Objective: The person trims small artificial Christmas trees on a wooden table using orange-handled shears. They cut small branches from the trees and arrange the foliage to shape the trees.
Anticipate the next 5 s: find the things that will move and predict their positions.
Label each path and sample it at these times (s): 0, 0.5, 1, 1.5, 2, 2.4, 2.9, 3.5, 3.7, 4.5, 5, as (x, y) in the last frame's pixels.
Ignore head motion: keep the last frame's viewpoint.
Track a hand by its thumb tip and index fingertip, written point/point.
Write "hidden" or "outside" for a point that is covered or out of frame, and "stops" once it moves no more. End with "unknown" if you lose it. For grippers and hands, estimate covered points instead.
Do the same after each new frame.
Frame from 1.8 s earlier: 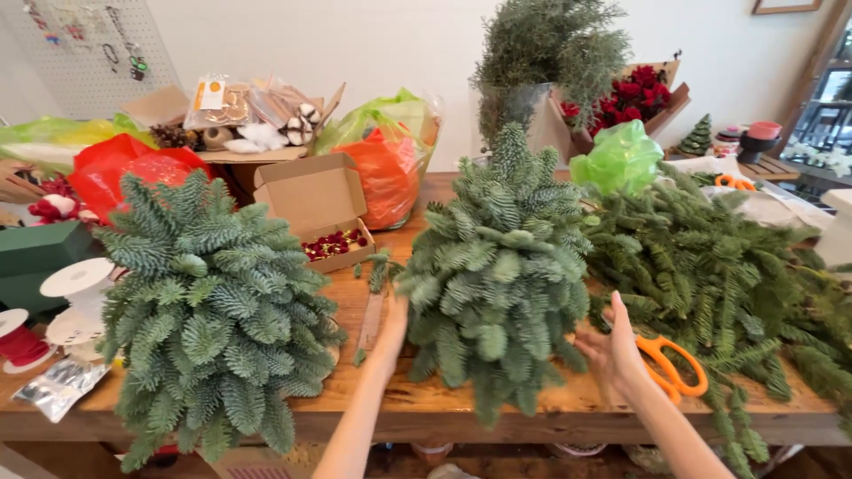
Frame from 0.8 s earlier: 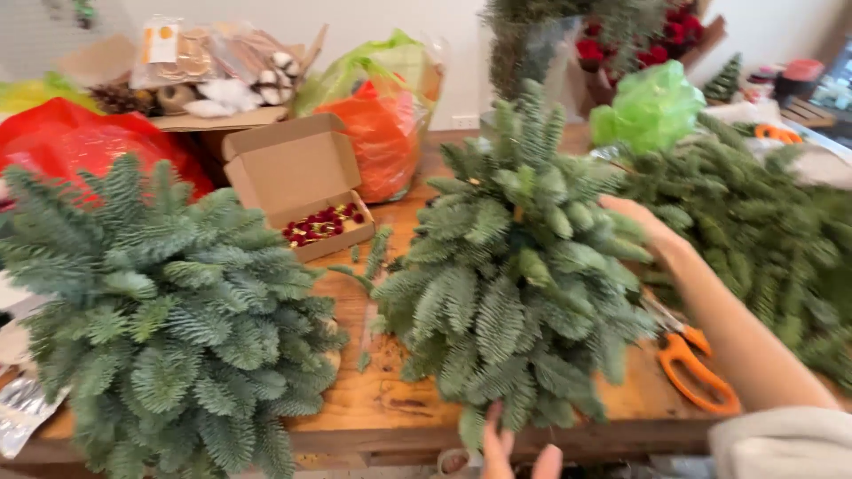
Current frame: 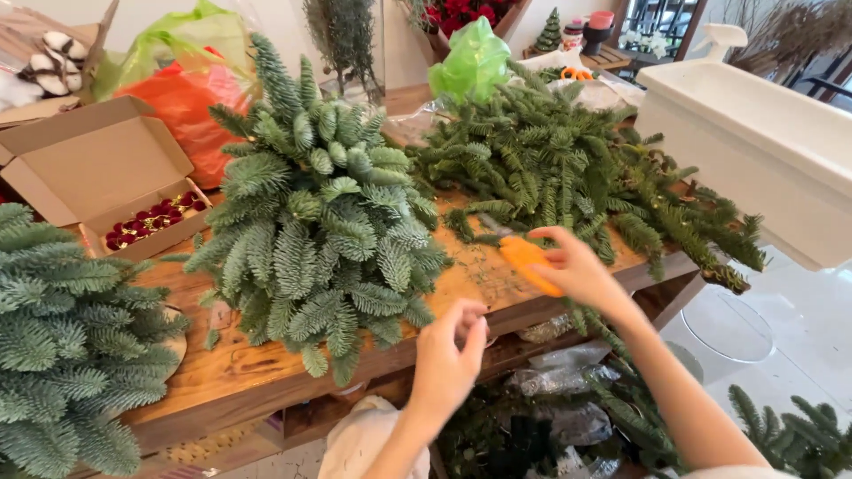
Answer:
orange-handled shears: (526, 259) (667, 309) (626, 310) (581, 239) (579, 240) (575, 231) (576, 229) (579, 221) (580, 221) (577, 220) (567, 213)
slender branching fir cutting: (583, 313) (571, 289) (550, 160) hidden hidden hidden hidden hidden hidden hidden hidden
short fir tip: (487, 239) (487, 239) (487, 239) (508, 242) (473, 178) hidden hidden hidden hidden hidden hidden
bunch of fir cuttings: hidden hidden hidden hidden (476, 144) (476, 144) (488, 140) (536, 98) (536, 85) (510, 115) (510, 115)
left hand: (484, 322)/(492, 313) (531, 259)/(547, 240) (500, 162)/(502, 149) (486, 248)/(486, 243) (483, 201)/(477, 201) (481, 184)/(453, 161) (467, 130)/(432, 150) (566, 95)/(541, 102) (527, 80)/(498, 84) (460, 172)/(457, 149) (451, 164)/(438, 129)
right hand: (527, 265)/(531, 237) (650, 319)/(654, 290) (605, 319)/(609, 293) (565, 235)/(575, 227) (558, 242)/(570, 229) (553, 231)/(570, 217) (557, 237)/(568, 222) (560, 232)/(571, 225) (561, 232)/(575, 229) (559, 232)/(572, 228) (554, 229)/(566, 220)

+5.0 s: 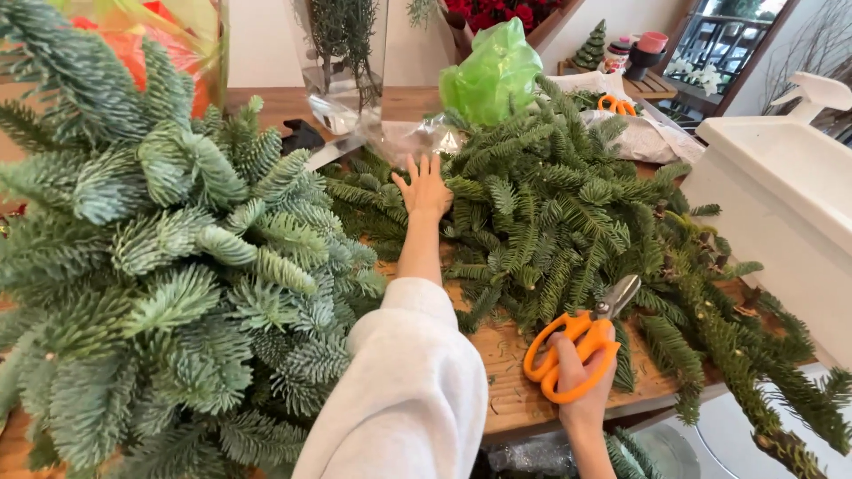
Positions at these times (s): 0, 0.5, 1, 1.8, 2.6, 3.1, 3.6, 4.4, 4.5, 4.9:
orange-handled shears: (580, 346) (581, 350) (584, 355) (582, 353) (603, 387) outside outside outside outside outside
forked fir sprig: hidden hidden hidden (373, 204) (585, 442) outside outside outside outside outside
left hand: (446, 196)/(438, 152) (453, 195)/(439, 198) (438, 198)/(453, 198) (396, 217)/(395, 213) (527, 440)/(520, 414) outside outside outside outside outside
right hand: (558, 333)/(576, 323) (558, 340)/(570, 329) (564, 346)/(582, 345) (566, 343)/(580, 330) (553, 374)/(592, 354) outside outside outside outside outside

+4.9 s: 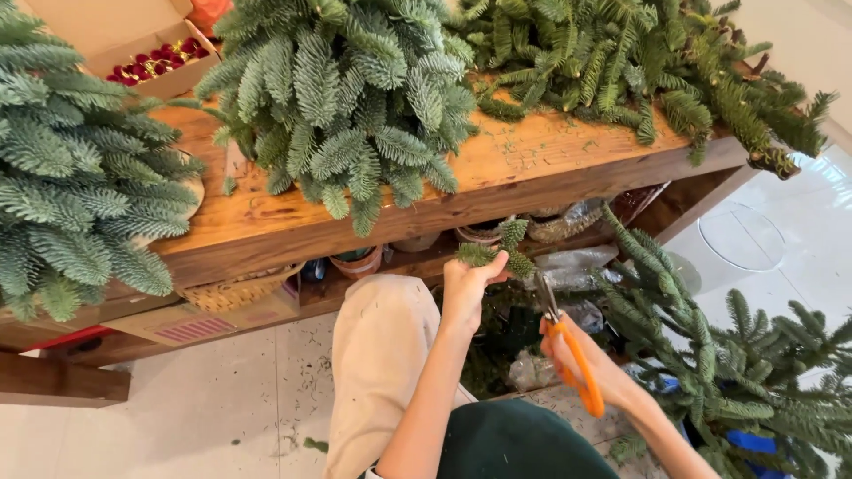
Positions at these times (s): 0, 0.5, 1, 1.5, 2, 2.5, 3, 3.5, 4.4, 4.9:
orange-handled shears: (564, 346) (577, 345) (574, 343) (586, 350) (589, 351) (590, 354) (551, 219) (523, 121) (515, 115) (515, 115)
forked fir sprig: (502, 251) (518, 259) (514, 258) (516, 259) (519, 259) (519, 259) (504, 237) (140, 44) outside outside
left hand: (509, 256)/(468, 277) (529, 265)/(497, 286) (524, 264)/(496, 283) (526, 265)/(471, 279) (530, 265)/(476, 280) (528, 268)/(476, 280) (516, 244)/(507, 240) (209, 51)/(194, 29) outside outside
right hand: (552, 334)/(538, 341) (550, 342)/(567, 344) (551, 340)/(564, 352) (589, 329)/(574, 371) (591, 330)/(575, 371) (569, 328)/(573, 362) unknown

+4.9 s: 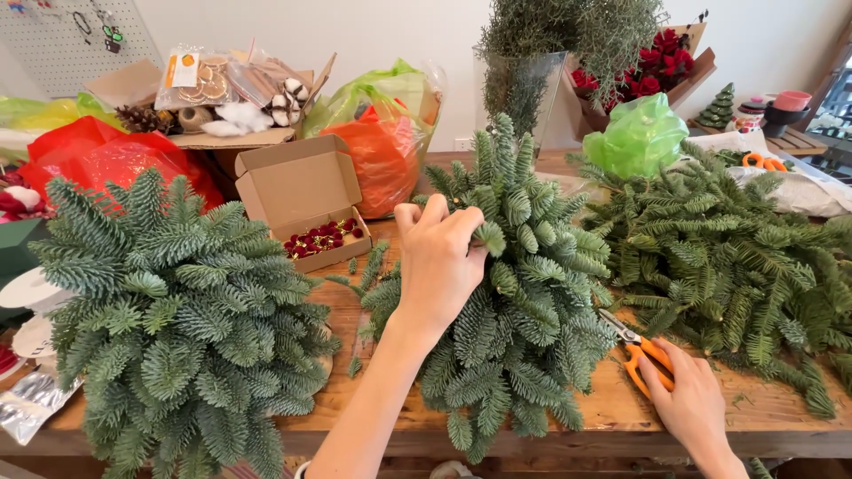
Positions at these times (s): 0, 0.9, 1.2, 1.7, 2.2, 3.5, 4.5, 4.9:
orange-handled shears: (639, 355) (639, 355) (639, 355) (639, 355) (639, 355) (729, 358) stops
forked fir sprig: (490, 237) (496, 227) (508, 226) (511, 227) (504, 236) hidden hidden hidden
left hand: (479, 242)/(477, 235) (477, 229)/(474, 233) (473, 228)/(483, 232) (472, 228)/(484, 232) (478, 229)/(487, 193) (720, 411)/(735, 395) (591, 300)/(591, 267) (600, 261)/(599, 260)
right hand: (643, 360)/(655, 341) (643, 361)/(654, 342) (643, 362)/(654, 342) (641, 361)/(654, 342) (642, 359)/(656, 340) (711, 346)/(741, 331) (715, 352)/(733, 341) (716, 353)/(733, 342)

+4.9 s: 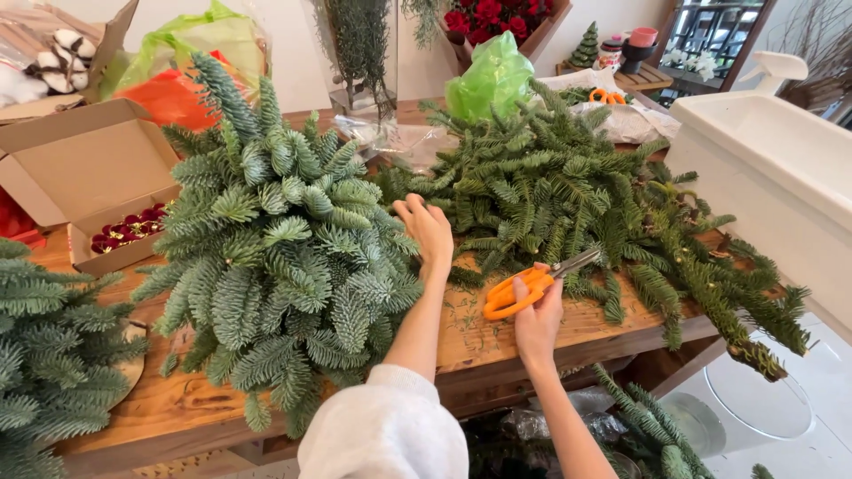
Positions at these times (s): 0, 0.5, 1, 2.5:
orange-handled shears: (531, 286) (546, 284) (534, 354) outside
long curved fir branch: (406, 190) (519, 183) (479, 267) (544, 475)
left hand: (430, 206)/(427, 205) (516, 257)/(515, 255) (466, 339)/(451, 338) (486, 418)/(492, 411)
right hand: (517, 278)/(535, 265) (520, 291)/(537, 269) (515, 348)/(518, 322) outside

